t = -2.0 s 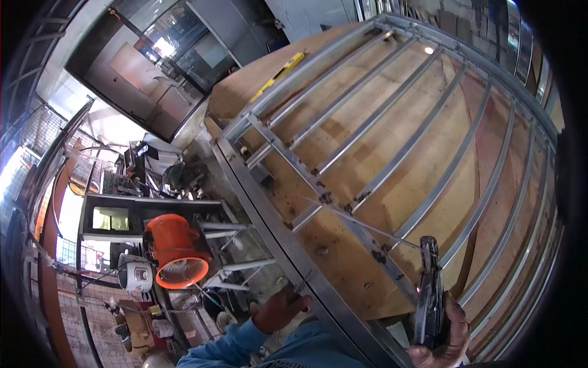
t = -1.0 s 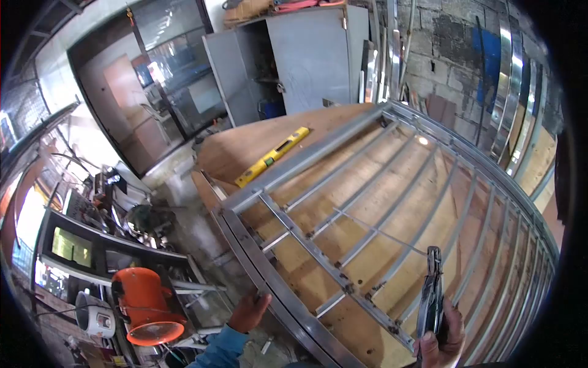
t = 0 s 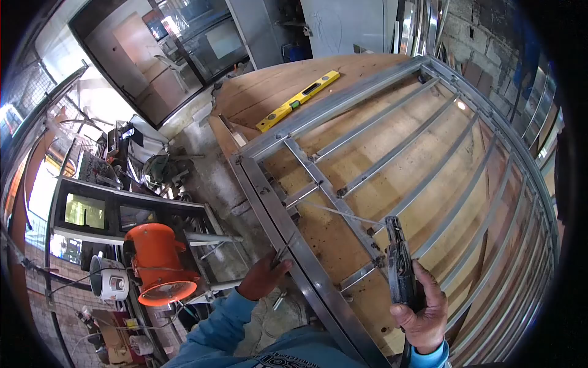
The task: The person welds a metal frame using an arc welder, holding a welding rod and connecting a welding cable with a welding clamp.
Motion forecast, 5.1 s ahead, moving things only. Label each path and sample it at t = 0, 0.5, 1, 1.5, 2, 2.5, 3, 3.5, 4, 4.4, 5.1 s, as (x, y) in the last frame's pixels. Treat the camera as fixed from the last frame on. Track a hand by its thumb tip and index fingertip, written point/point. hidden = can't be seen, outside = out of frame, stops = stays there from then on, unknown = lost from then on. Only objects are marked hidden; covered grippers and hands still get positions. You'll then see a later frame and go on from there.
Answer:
right hand: (392, 311)/(416, 264) (408, 309)/(424, 262) (404, 303)/(420, 259) (402, 297)/(412, 260) (409, 307)/(427, 262) (407, 304)/(422, 262) (401, 310)/(419, 263) (403, 310)/(424, 264) (386, 318)/(410, 266) (383, 322)/(414, 271) (389, 323)/(417, 272)

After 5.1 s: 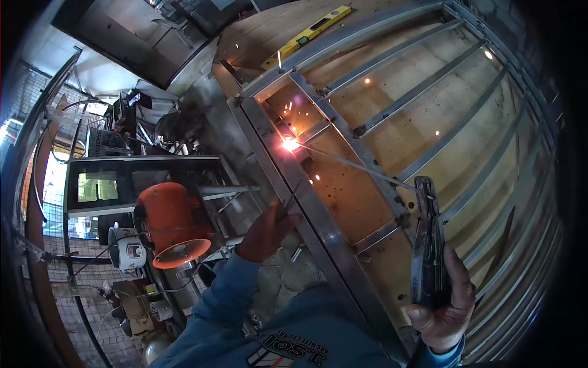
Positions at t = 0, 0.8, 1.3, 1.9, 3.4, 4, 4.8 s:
black welding electrode holder: (428, 241) (422, 243) (418, 245) (417, 246) (404, 246) stops
long welding electrode rod: (358, 167) (353, 169) (355, 175) (354, 177) (344, 174) stops
left hand: (297, 217)/(292, 202) (299, 225)/(297, 207) (295, 217)/(293, 209) (297, 217)/(295, 206) (299, 216)/(299, 215) (297, 220)/(296, 206) (297, 219)/(296, 210)
right hand: (409, 315)/(449, 245) (400, 314)/(445, 244) (400, 316)/(441, 244) (395, 319)/(438, 247) (374, 319)/(424, 252) stops

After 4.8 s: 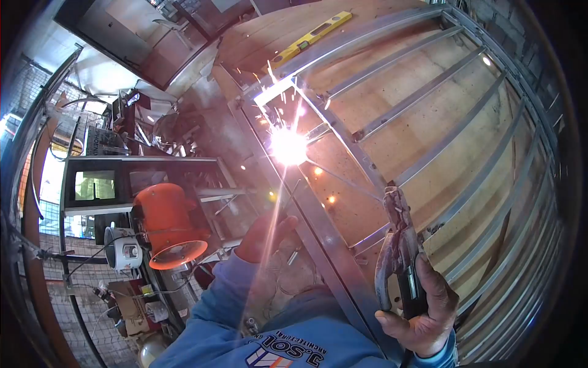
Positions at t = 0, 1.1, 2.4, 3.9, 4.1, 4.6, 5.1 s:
black welding electrode holder: (401, 247) (355, 275) (328, 266) (341, 262) (341, 261) (337, 263) (342, 264)
long welding electrode rod: (345, 180) (318, 168) (304, 185) (317, 193) (314, 186) (308, 182) (313, 185)
left hand: (295, 221)/(294, 212) (296, 222)/(288, 195) (290, 218)/(286, 194) (291, 221)/(283, 193) (291, 220)/(284, 192) (291, 219)/(287, 192) (293, 220)/(288, 195)
right hand: (376, 317)/(422, 255) (362, 318)/(375, 293) (346, 305)/(338, 276) (358, 305)/(349, 279) (358, 305)/(351, 279) (354, 305)/(347, 278) (357, 307)/(352, 281)

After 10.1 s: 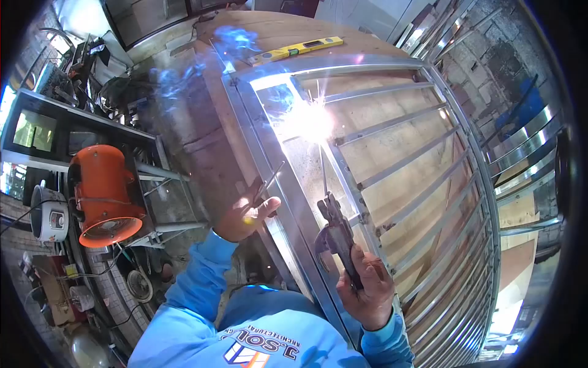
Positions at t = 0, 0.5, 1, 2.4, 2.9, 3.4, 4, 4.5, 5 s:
black welding electrode holder: (338, 236) (337, 237) hidden (349, 236) (334, 229) (294, 161) (291, 160) (257, 122) (265, 126)
long welding electrode rod: (322, 167) (322, 165) hidden hidden (344, 163) (301, 90) (300, 99) (278, 73) (288, 78)
thin spare welding rod: (271, 179) (270, 180) hidden (269, 182) (265, 183) (178, 145) (192, 63) (232, 50) (237, 48)
left hand: (276, 202)/(265, 179) (278, 201)/(268, 179) (276, 204)/(264, 187) (280, 202)/(273, 196) (274, 202)/(264, 184) (182, 144)/(187, 137) (193, 73)/(200, 69) (232, 58)/(239, 60) (238, 56)/(247, 57)
right hand: (345, 277)/(356, 245) (345, 276)/(357, 244) (348, 274)/(363, 243) (334, 270)/(359, 243) (315, 259)/(347, 232) (272, 183)/(306, 165) (268, 182)/(300, 167) (228, 148)/(257, 126) (236, 152)/(266, 129)

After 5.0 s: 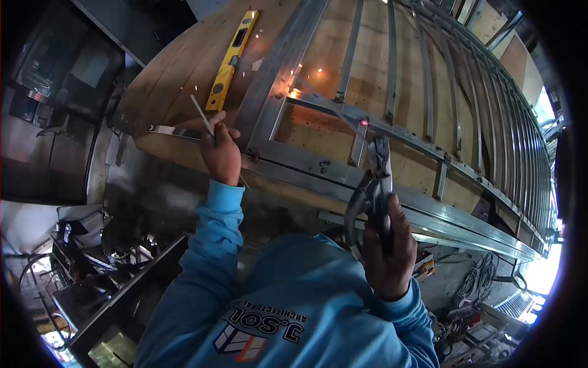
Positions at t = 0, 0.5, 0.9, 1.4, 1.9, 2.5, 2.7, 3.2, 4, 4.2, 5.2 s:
long welding electrode rod: (338, 114) (329, 128) (333, 127) (346, 123) (339, 129) (335, 125) (341, 130) (338, 125) (338, 125) (342, 127) (338, 116)

